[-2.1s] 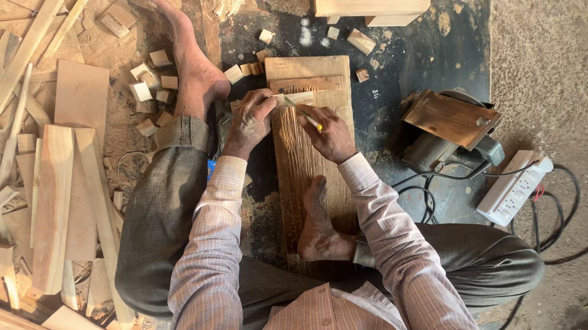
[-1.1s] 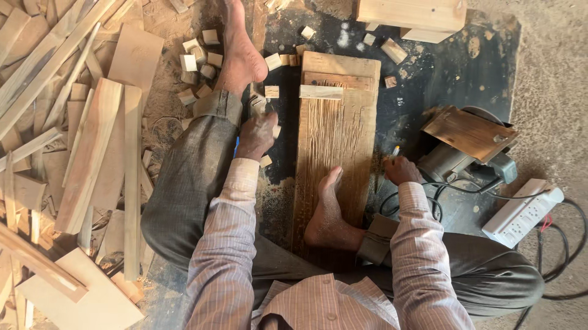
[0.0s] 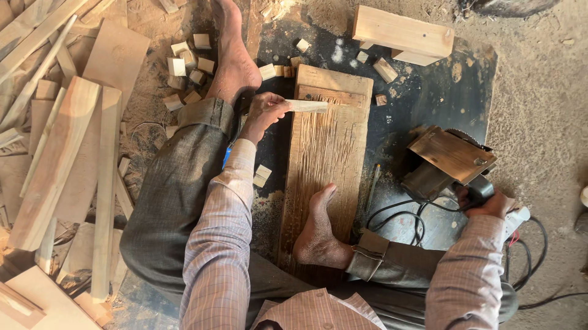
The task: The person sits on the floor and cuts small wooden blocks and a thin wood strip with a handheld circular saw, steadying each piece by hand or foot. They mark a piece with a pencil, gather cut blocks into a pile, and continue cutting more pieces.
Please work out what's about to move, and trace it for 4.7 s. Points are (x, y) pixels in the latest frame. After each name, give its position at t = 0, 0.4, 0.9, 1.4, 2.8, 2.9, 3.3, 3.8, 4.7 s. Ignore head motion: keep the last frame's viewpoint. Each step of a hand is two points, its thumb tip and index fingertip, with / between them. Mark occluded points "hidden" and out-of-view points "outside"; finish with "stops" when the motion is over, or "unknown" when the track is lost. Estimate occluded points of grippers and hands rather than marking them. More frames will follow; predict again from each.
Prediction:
handheld circular saw: (450, 165) (427, 154) (332, 144) (280, 141) (274, 150) (277, 148) (276, 147) (281, 142) (284, 134)
thin wood strip: (307, 106) (306, 102) (303, 104) (290, 101) (296, 99) stops
right hand: (490, 174)/(471, 167) (468, 151)/(458, 154) (380, 148)/(381, 143) (331, 141)/(335, 135) (332, 142)/(337, 143) (332, 142)/(338, 142) (332, 141)/(338, 141) (332, 138)/(337, 139) (331, 131)/(335, 132)

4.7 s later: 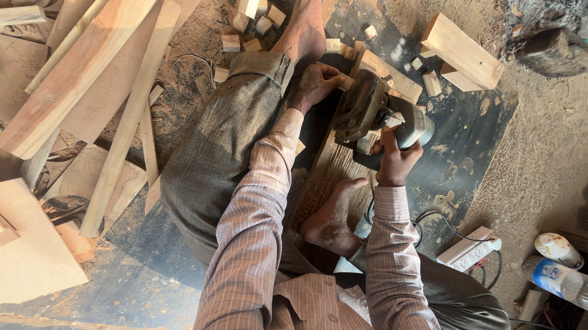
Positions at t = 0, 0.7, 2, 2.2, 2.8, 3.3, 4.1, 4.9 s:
handheld circular saw: (379, 117) (381, 106) (436, 182) (435, 183) (446, 188) (445, 190) (459, 191) (459, 191)
thin wood strip: (346, 82) (346, 84) (366, 94) (366, 94) (366, 94) (366, 94) (361, 101) (353, 120)
small wooden block: (300, 147) (300, 147) (300, 147) (300, 147) (300, 147) (315, 134) hidden (354, 112)
left hand: (348, 77)/(343, 76) (349, 77)/(343, 75) (295, 137)/(293, 135) (300, 134)/(300, 123) (299, 136)/(305, 113) (309, 131)/(308, 129) (358, 91)/(371, 84) (348, 120)/(351, 104)
right hand: (387, 129)/(390, 131) (390, 120)/(393, 122) (471, 195)/(466, 199) (473, 200)/(469, 201) (490, 211)/(482, 202) (485, 215)/(465, 199) (412, 175)/(413, 167) (353, 127)/(364, 112)

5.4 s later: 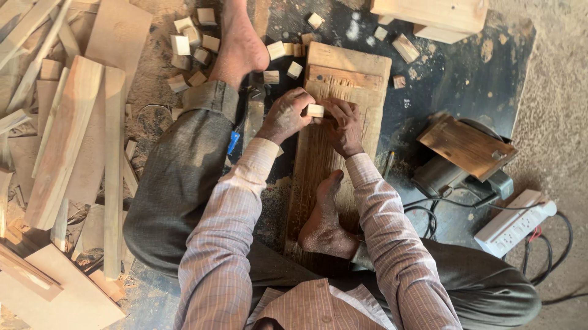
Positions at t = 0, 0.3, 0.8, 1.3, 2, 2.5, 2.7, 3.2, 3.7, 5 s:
pencil with yellow end: (388, 165) (388, 165) (388, 165) (388, 165) (388, 165) (388, 165) (388, 165) (388, 165) (365, 149) (338, 140)
thin wood strip: (319, 120) (321, 119) (326, 119) (326, 118) (323, 119) (327, 115) (329, 113) (322, 113) stops
left hand: (310, 115)/(310, 103) (310, 117)/(305, 112) (309, 116)/(307, 114) (310, 117)/(307, 115) (309, 117)/(307, 114) (311, 114)/(320, 109) stops
right hand: (313, 120)/(320, 99) (320, 117)/(322, 99) (319, 117)/(323, 101) (318, 118)/(324, 102) (320, 118)/(323, 102) (317, 119)/(324, 101) (331, 118)/(342, 102) (382, 177)/(402, 167) (360, 145)/(359, 138) (328, 139)/(329, 124)

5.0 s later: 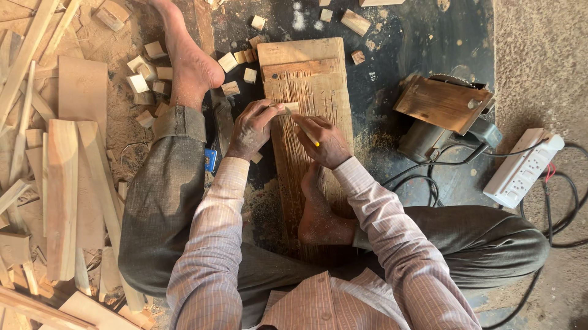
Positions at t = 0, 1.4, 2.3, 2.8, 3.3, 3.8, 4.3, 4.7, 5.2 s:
handheld circular saw: (444, 116) (444, 116) (444, 116) (447, 111) (444, 115) (429, 122) (407, 128) (411, 102) (403, 97)
pencil with yellow end: (306, 131) (375, 139) (364, 160) stops
thin wood strip: (288, 108) (285, 106) (285, 106) (278, 101) (298, 92) (346, 78) stops
small wooden block: (278, 108) (265, 153) hidden hidden hidden hidden hidden hidden hidden
left hand: (273, 115)/(281, 106) (257, 150)/(262, 142) (262, 110)/(254, 78) (269, 109)/(266, 92) (290, 102)/(287, 86) (334, 88)/(337, 72) (329, 85)/(341, 69) (338, 85)/(342, 69) (333, 87)/(341, 71)
right hand: (299, 132)/(296, 117) (362, 144)/(375, 152) (408, 121)/(418, 130) (496, 104)/(471, 106) (495, 119)/(479, 117) (481, 127)/(470, 124) (456, 117)/(438, 121) (426, 112)/(429, 107) (414, 107)/(417, 102)

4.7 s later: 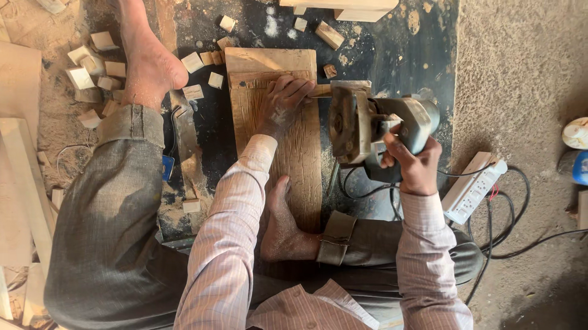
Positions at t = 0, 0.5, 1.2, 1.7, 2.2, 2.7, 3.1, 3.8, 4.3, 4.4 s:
handheld circular saw: (377, 126) (370, 119) (367, 115) (367, 115) stops
right hand: (390, 138)/(393, 133) (379, 130)/(382, 125) stops

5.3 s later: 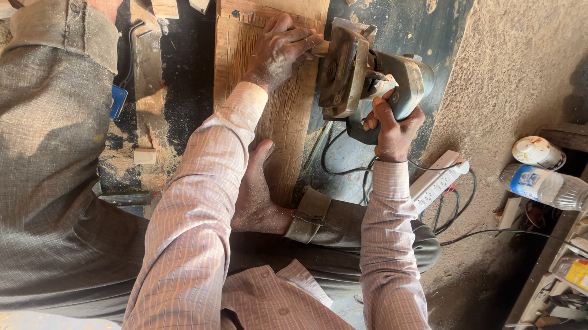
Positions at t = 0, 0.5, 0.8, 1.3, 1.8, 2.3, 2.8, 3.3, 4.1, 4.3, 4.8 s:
handheld circular saw: (369, 79) (369, 78) (369, 75) (370, 70) (387, 81) (390, 116) (413, 115) (413, 111) (429, 115) stops
thin wood strip: (321, 48) (319, 48) (319, 47) (319, 49) (317, 48) (316, 47) (316, 47) (314, 47) (323, 130) (327, 162) (357, 202)
left hand: (305, 53)/(318, 39) (304, 51)/(319, 38) (307, 56)/(319, 39) (306, 53)/(320, 39) (299, 51)/(318, 38) (305, 52)/(317, 37) (305, 56)/(317, 36) (298, 54)/(315, 36) (315, 146)/(315, 121) (313, 205)/(318, 172) outside
right hand: (379, 99)/(383, 100) (377, 97)/(380, 97) (378, 94)/(381, 94) (378, 91)/(382, 92) (405, 105)/(409, 95) (423, 127)/(420, 125) (458, 123)/(447, 122) (459, 131)/(437, 121) (348, 147)/(336, 119) (355, 162)/(337, 138) (395, 191)/(361, 187)

